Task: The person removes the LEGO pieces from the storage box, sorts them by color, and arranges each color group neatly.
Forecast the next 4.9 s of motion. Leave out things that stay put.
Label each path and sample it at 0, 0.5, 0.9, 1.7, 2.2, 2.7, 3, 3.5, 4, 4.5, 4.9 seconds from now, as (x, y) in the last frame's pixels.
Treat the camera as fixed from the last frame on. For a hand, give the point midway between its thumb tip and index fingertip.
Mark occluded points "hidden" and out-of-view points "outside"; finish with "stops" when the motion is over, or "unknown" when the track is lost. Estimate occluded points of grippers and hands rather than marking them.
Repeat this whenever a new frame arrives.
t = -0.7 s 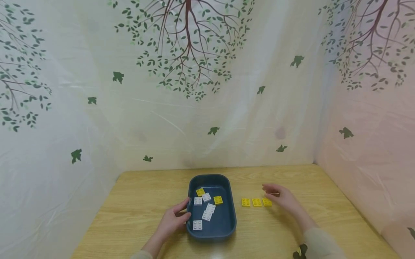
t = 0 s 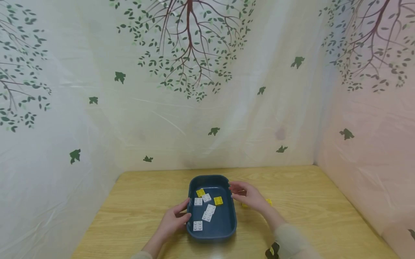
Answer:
yellow square LEGO brick: (219, 201) (219, 201) (219, 201) hidden hidden hidden (213, 203) (211, 204) (208, 207) (206, 210) (206, 211)
right hand: (231, 189) (214, 192) (207, 193) (207, 203) (207, 207) (206, 210) (205, 213) (207, 217) (205, 216) (204, 212) (204, 211)

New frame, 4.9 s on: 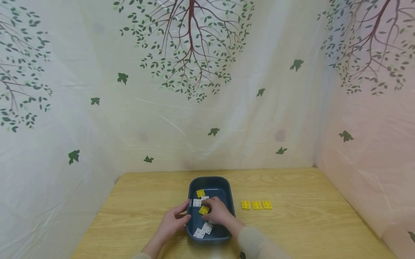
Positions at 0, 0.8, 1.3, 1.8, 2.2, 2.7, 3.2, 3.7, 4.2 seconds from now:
yellow square LEGO brick: (204, 210) (204, 211) (204, 209) (204, 209) (204, 207) (203, 202) (215, 198) (235, 199) (259, 203)
right hand: (202, 210) (203, 210) (203, 209) (203, 209) (204, 207) (203, 202) (216, 198) (236, 199) (260, 202)

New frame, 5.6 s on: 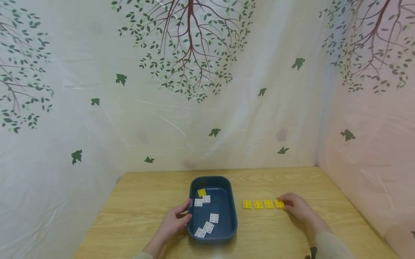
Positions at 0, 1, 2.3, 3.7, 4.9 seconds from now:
yellow square LEGO brick: (202, 193) (202, 193) (202, 193) (201, 199) (202, 205)
right hand: (281, 204) (277, 196) (209, 197) (202, 210) (204, 205)

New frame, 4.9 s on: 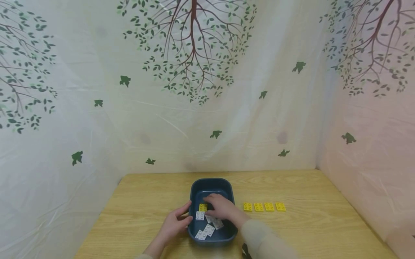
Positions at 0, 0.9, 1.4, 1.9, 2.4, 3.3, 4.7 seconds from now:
yellow square LEGO brick: (203, 207) (203, 207) (203, 207) (203, 207) (203, 207) (203, 207) (216, 197)
right hand: (204, 206) (204, 206) (204, 205) (204, 204) (204, 205) (204, 208) (217, 197)

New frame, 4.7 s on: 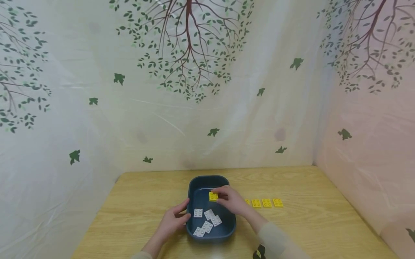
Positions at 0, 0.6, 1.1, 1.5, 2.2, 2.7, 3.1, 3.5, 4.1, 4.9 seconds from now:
yellow square LEGO brick: (213, 196) (235, 197) (256, 199) (274, 199) (288, 201) (288, 202) stops
right hand: (214, 196) (236, 196) (257, 198) (276, 199) (289, 202) (290, 202) (289, 203) (289, 202) (290, 203) (284, 199)

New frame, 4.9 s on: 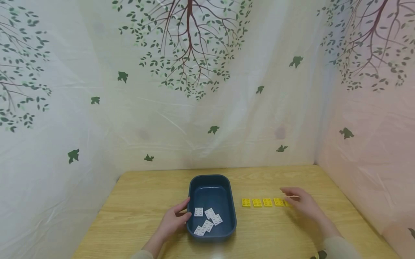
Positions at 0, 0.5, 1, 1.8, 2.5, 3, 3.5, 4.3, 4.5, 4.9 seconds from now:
white square LEGO brick: (198, 212) (198, 212) (198, 212) (198, 212) (198, 212) (198, 212) (198, 212) (200, 211) (200, 210) (202, 203)
right hand: (283, 193) (262, 190) (242, 192) (210, 200) (201, 203) (199, 208) (200, 212) (200, 212) (200, 211) (202, 202)

